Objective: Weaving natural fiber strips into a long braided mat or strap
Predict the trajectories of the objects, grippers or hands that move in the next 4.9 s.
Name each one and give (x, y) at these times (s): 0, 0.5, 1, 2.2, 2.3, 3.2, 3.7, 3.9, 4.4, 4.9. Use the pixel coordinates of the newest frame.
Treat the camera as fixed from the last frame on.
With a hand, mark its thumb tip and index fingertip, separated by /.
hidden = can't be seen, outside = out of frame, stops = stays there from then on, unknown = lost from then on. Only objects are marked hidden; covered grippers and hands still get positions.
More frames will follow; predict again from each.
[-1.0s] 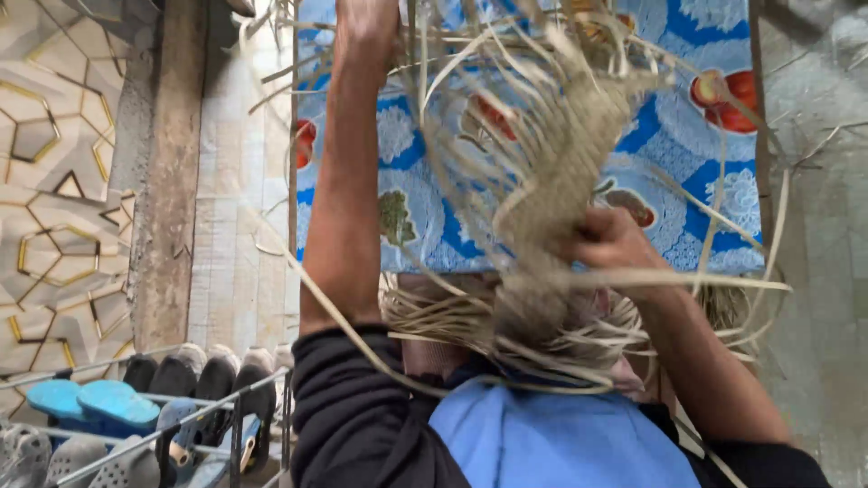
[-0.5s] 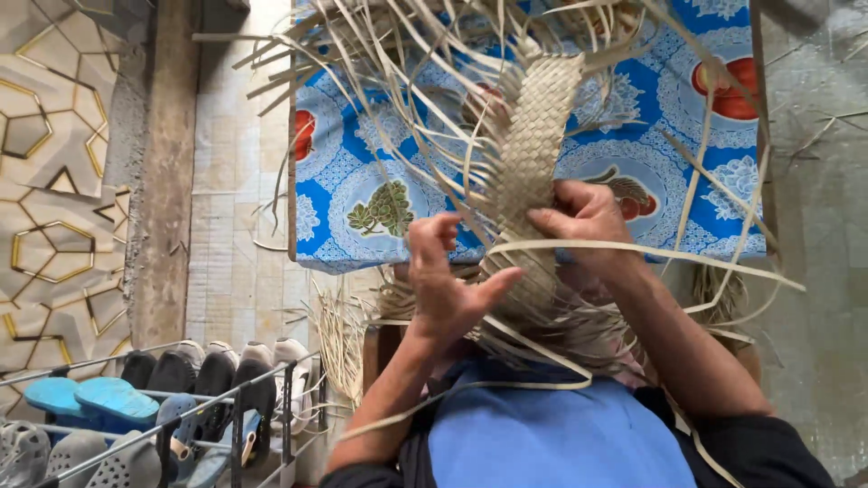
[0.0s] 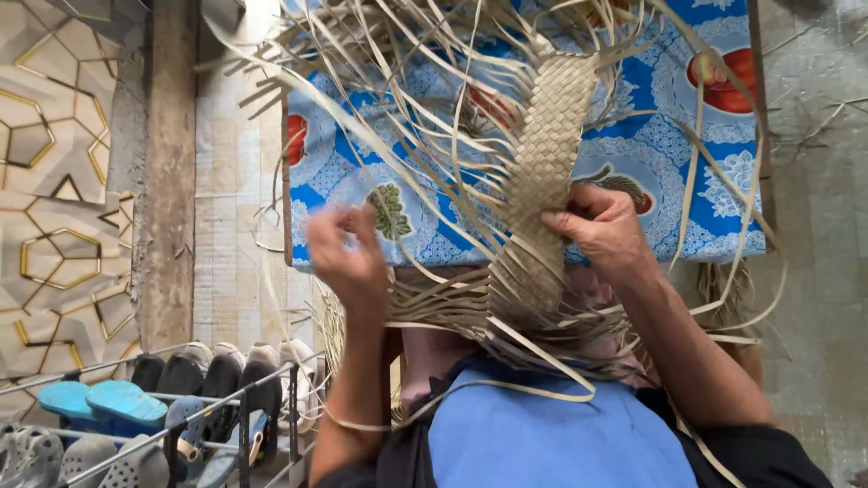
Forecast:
left hand: (380, 205)/(351, 209) (434, 197)/(442, 211) (532, 250)/(523, 221) (495, 220)/(486, 214) (481, 219)/(472, 223) (240, 355)/(142, 377) (385, 278)/(351, 263) (497, 276)/(462, 262) (479, 266)/(477, 271) (487, 269)/(488, 273)
right hand: (530, 212)/(541, 204) (528, 214)/(541, 207) (526, 219)/(540, 211) (505, 236)/(503, 231) (506, 235)/(505, 229) (513, 223)/(507, 216) (556, 191)/(564, 159) (528, 194)/(532, 176) (502, 231)/(506, 218) (495, 238)/(504, 228)

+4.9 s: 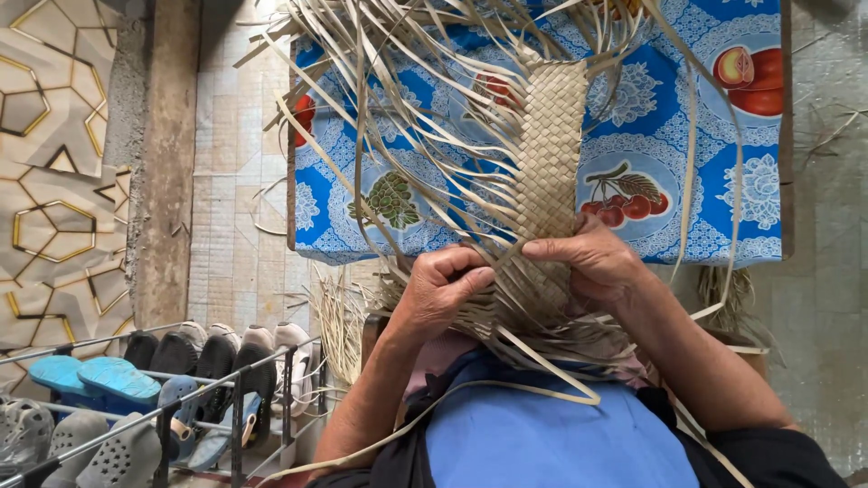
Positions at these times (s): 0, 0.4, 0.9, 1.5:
right hand: (504, 239)/(514, 229) (513, 238)/(520, 224) (499, 249)/(514, 215) (503, 241)/(513, 203)

